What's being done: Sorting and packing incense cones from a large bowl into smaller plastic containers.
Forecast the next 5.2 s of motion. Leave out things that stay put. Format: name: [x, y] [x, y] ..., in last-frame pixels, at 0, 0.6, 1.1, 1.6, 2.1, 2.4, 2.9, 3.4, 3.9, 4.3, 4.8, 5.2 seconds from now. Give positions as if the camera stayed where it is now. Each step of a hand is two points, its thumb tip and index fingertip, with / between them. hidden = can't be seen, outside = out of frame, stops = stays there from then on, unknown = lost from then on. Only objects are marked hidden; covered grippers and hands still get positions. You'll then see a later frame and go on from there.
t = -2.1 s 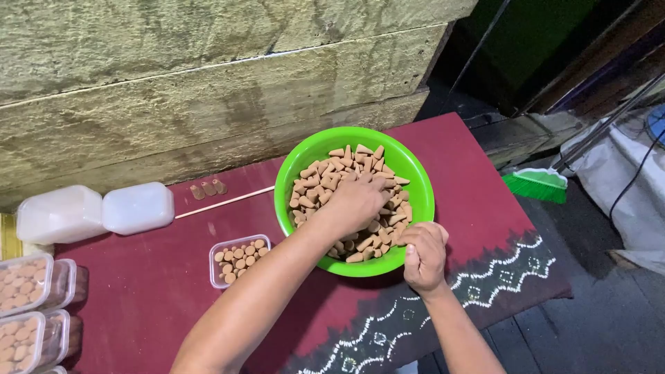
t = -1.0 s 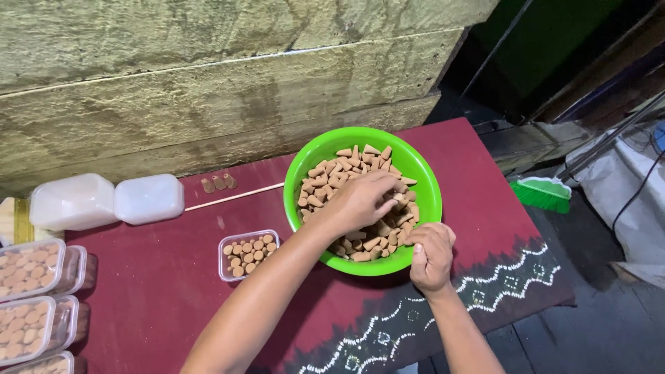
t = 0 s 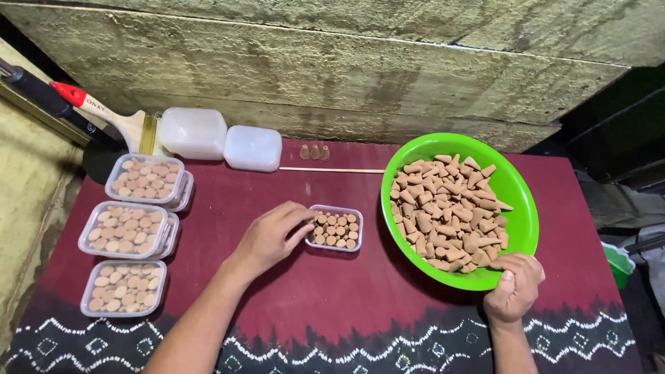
left hand: [311, 227]/[315, 216] [309, 231]/[314, 219] [309, 236]/[310, 230] [311, 230]/[309, 221] [314, 225]/[304, 225] [312, 227]/[307, 223] [309, 227]/[302, 220] [303, 224]/[307, 217] [312, 233]/[316, 219] [325, 253]/[327, 231] [327, 256]/[334, 215] [307, 230]/[324, 205]
right hand: [509, 274]/[491, 267] [509, 273]/[492, 268] [509, 274]/[492, 267] [510, 272]/[492, 266] [509, 273]/[492, 266] [510, 272]/[492, 267] [509, 272]/[491, 267] [450, 266]/[457, 222] [433, 252]/[437, 221] [436, 252]/[437, 221] [442, 246]/[443, 216] [454, 238]/[447, 211]

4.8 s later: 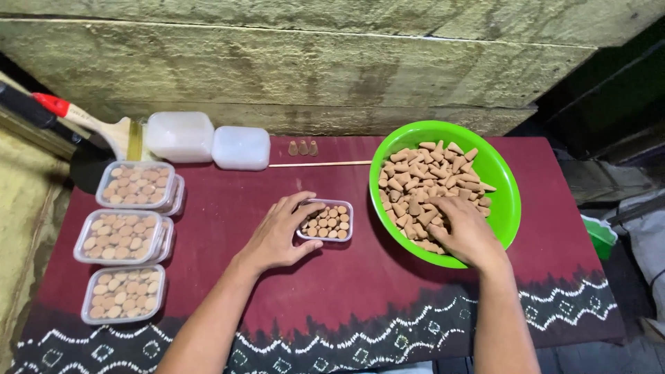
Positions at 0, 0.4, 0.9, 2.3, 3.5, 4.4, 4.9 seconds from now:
tan incense cone: hidden hidden hidden [484, 192] [502, 196] [486, 198] [476, 196]
left hand: [320, 247]/[323, 207] [299, 223]/[313, 197] [431, 231]/[441, 221] [425, 180]/[428, 167] [426, 178]/[427, 165] [314, 251]/[313, 189] [311, 245]/[320, 203]
right hand: [429, 229]/[428, 200] [440, 220]/[432, 195] [493, 189]/[494, 165] [491, 203]/[495, 198] [510, 196]/[508, 194] [487, 197]/[484, 191] [481, 196]/[479, 191]

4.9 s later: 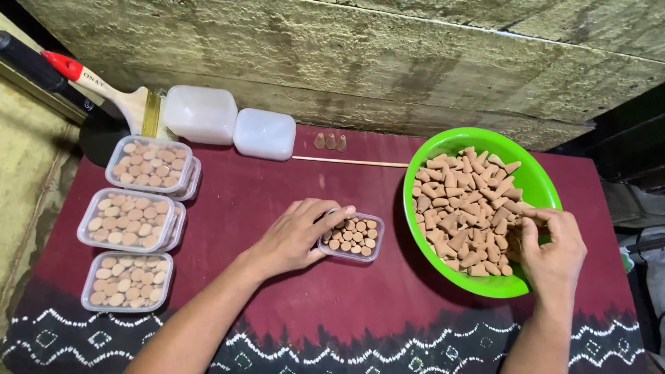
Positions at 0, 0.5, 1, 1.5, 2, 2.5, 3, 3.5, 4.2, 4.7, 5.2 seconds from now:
tan incense cone: [522, 220] [524, 222] [520, 220] [518, 221] [518, 221] [518, 222] [518, 220] [430, 225] [353, 215] hidden hidden
left hand: [332, 251]/[351, 209] [331, 249]/[346, 217] [329, 253]/[339, 219] [330, 251]/[329, 242] [331, 251]/[325, 244] [331, 254]/[332, 241] [330, 253]/[341, 225] [329, 256]/[344, 213] stops
right hand: [528, 220]/[526, 214] [526, 222]/[526, 215] [523, 223]/[525, 215] [520, 222]/[519, 215] [520, 223]/[515, 212] [521, 223]/[518, 214] [520, 221]/[521, 214] [438, 229]/[432, 210] [355, 216]/[355, 206] [350, 220]/[349, 215] [351, 219]/[349, 218]

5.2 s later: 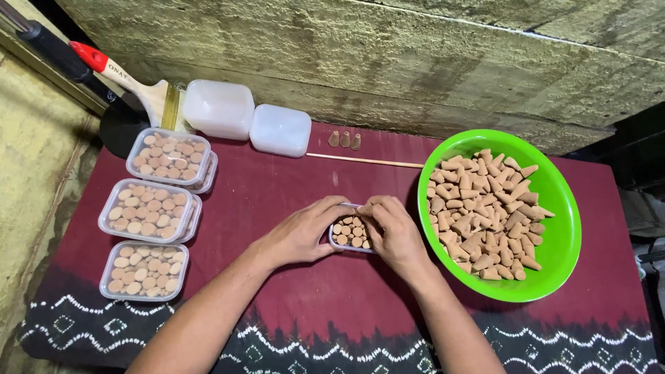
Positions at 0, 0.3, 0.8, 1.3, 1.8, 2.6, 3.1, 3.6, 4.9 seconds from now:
left hand: [342, 251]/[350, 213] [342, 251]/[351, 213] [341, 253]/[351, 214] [340, 252]/[350, 210] [339, 253]/[347, 215] [340, 250]/[344, 221] [338, 250]/[344, 212] [337, 253]/[350, 193] [336, 248]/[351, 186]

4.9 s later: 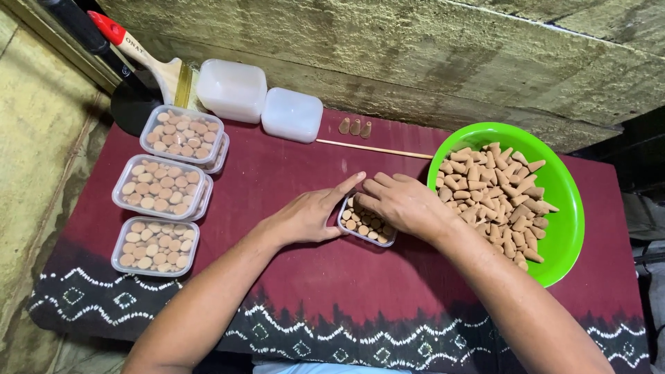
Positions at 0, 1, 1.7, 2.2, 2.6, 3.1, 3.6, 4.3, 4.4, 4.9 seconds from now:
tan incense cone: hidden hidden hidden hidden [450, 167] [462, 168] [473, 170] hidden hidden hidden
left hand: [345, 232]/[363, 171] [344, 234]/[366, 176] [344, 235]/[365, 185] [352, 232]/[365, 197] [343, 210]/[367, 185] [409, 167]/[418, 154] [474, 168]/[482, 156] [531, 259]/[531, 235] [528, 265]/[528, 241] [509, 245]/[539, 238]
right hand: [372, 203]/[365, 199] [368, 198]/[369, 194] [425, 199]/[425, 196] [510, 225]/[528, 203] [502, 245]/[491, 233] [577, 257]/[559, 252] [587, 260]/[565, 255] [583, 260]/[559, 253] stops

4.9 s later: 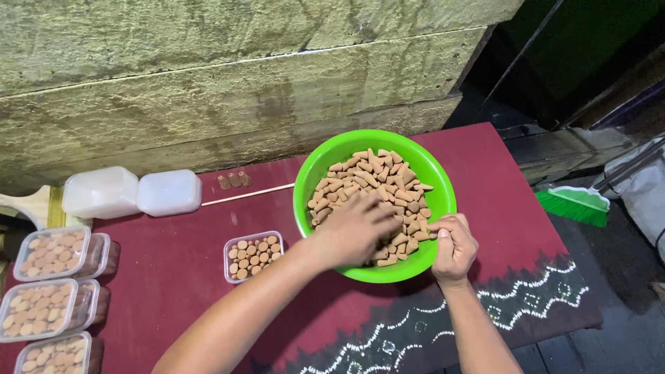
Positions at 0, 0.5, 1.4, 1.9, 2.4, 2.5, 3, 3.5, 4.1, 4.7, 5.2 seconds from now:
small clear plastic container of cones: [253, 257] [253, 257] [253, 257] [253, 257] [253, 257] [253, 257] [253, 257] [253, 257] [251, 246] [245, 241] [250, 244]
tan incense cone: hidden hidden [363, 187] [301, 184] [201, 221] [194, 225] [217, 218] [221, 218] [229, 205] [227, 219] [234, 225]
left hand: [375, 240]/[400, 223] [360, 177]/[360, 170] [362, 193]/[371, 178] [306, 192]/[303, 173] [203, 223]/[199, 210] [196, 229]/[192, 217] [220, 225]/[208, 199] [224, 258]/[223, 229] [232, 274]/[232, 228] [230, 272]/[225, 229] [234, 273]/[230, 232]
right hand: [443, 228]/[427, 229] [443, 226]/[426, 227] [443, 227]/[427, 229] [431, 225]/[422, 228] [323, 245]/[313, 211] [335, 220]/[322, 199] [244, 208]/[237, 201] [221, 215]/[218, 212] [228, 208]/[224, 200] [231, 220]/[225, 212] [238, 226]/[237, 219]

